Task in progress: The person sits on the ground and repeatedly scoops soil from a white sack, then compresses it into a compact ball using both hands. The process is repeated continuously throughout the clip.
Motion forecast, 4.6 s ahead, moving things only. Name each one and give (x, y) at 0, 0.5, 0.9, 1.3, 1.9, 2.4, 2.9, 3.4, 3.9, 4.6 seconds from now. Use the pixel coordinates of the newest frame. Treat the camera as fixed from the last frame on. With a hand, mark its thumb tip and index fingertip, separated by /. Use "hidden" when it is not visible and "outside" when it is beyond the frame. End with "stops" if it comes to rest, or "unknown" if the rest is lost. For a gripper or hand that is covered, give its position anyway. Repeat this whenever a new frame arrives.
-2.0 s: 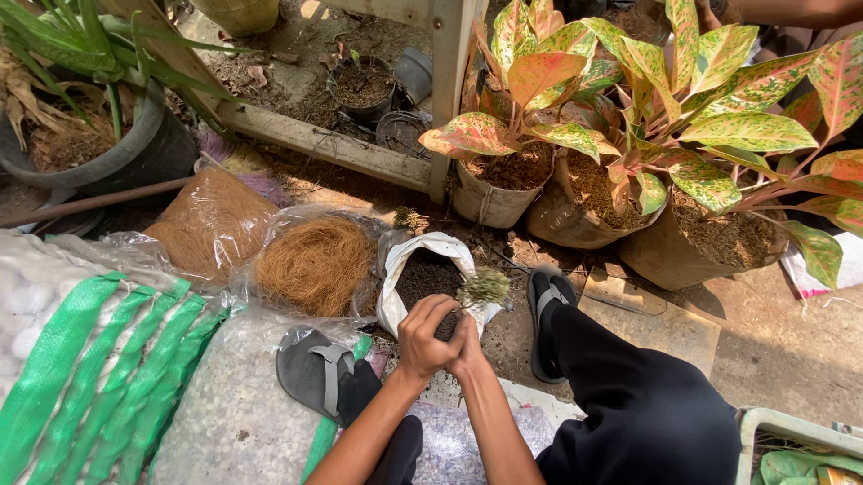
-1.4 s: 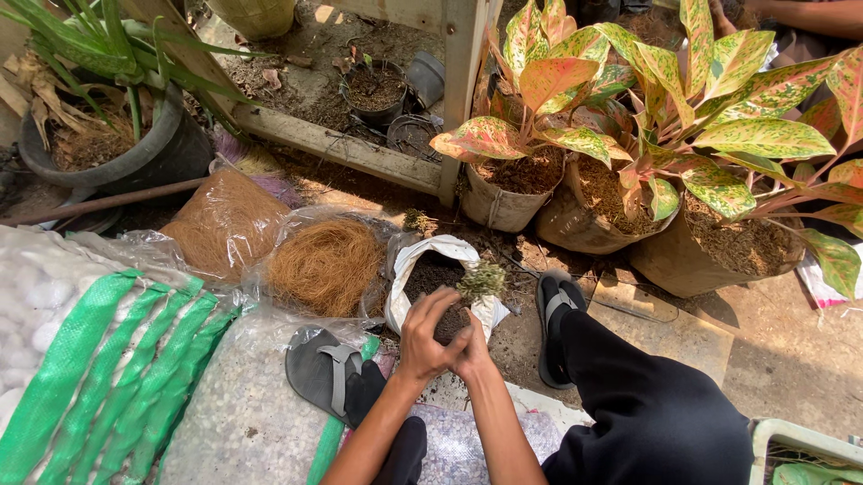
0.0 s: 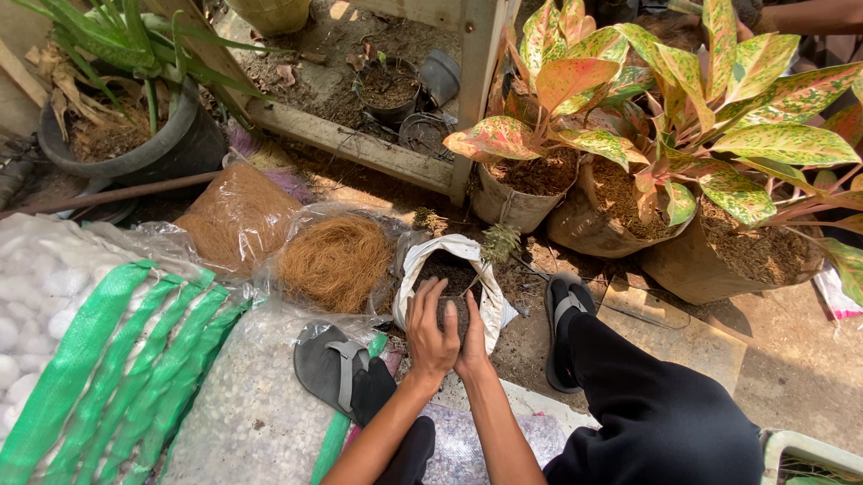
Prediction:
dark soil ball with small plant: (453, 315) (451, 321) (456, 320) (456, 323) (447, 313) (456, 315) (466, 319) (479, 316) stops
left hand: (449, 303)/(442, 282) (398, 291)/(417, 271) (449, 308)/(457, 296) (439, 306)/(459, 294) (410, 295)/(443, 286) (405, 299)/(432, 283) (456, 327)/(448, 276) (454, 337)/(444, 286) (460, 337)/(446, 281) (454, 339)/(447, 282)
right hand: (473, 298)/(459, 296) (481, 296)/(452, 292) (474, 295)/(455, 297) (477, 294)/(455, 293) (496, 291)/(464, 284) (485, 285)/(448, 286) (501, 292)/(462, 291) (516, 297)/(480, 289) (523, 299)/(490, 287) (520, 300)/(487, 288)

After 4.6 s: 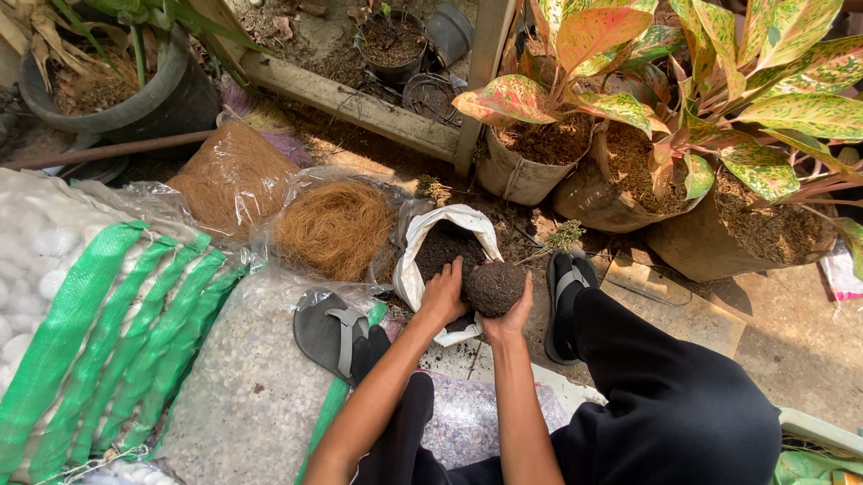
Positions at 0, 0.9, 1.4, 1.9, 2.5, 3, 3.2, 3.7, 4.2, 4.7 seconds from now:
left hand: (461, 310)/(456, 253) (465, 292)/(448, 252) (473, 320)/(446, 253) (461, 286)/(447, 259) (446, 260)/(451, 253) (456, 264)/(457, 254) (452, 257)/(447, 239) (476, 253)/(470, 232) (459, 255)/(447, 253) (442, 255)/(446, 245)

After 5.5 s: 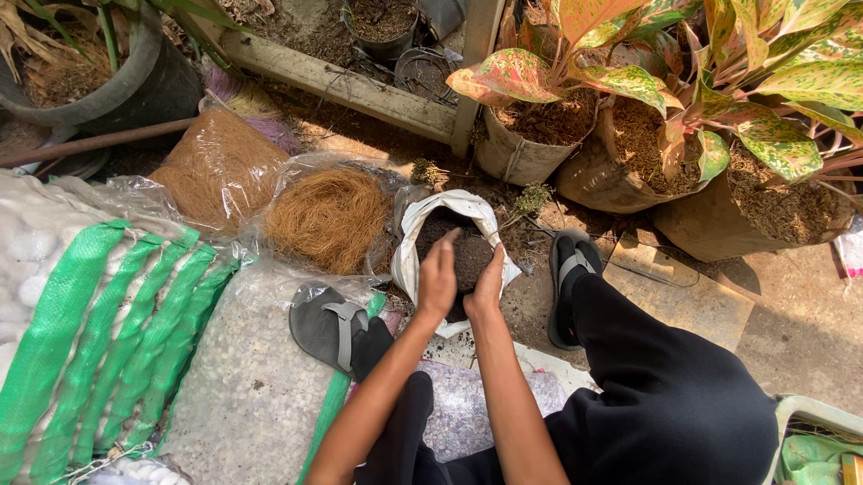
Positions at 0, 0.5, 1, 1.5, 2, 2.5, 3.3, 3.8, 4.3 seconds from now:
dark soil ball with small plant: (471, 263) (470, 268) (469, 274) (474, 278) (477, 275) (471, 276) stops
left hand: (446, 246)/(454, 233) (456, 250)/(463, 232) (476, 267)/(478, 240) (465, 256)/(470, 231) (485, 290)/(475, 249) (465, 249)/(463, 234) (455, 235)/(452, 218) (423, 232)/(444, 229) (432, 232)/(440, 228)

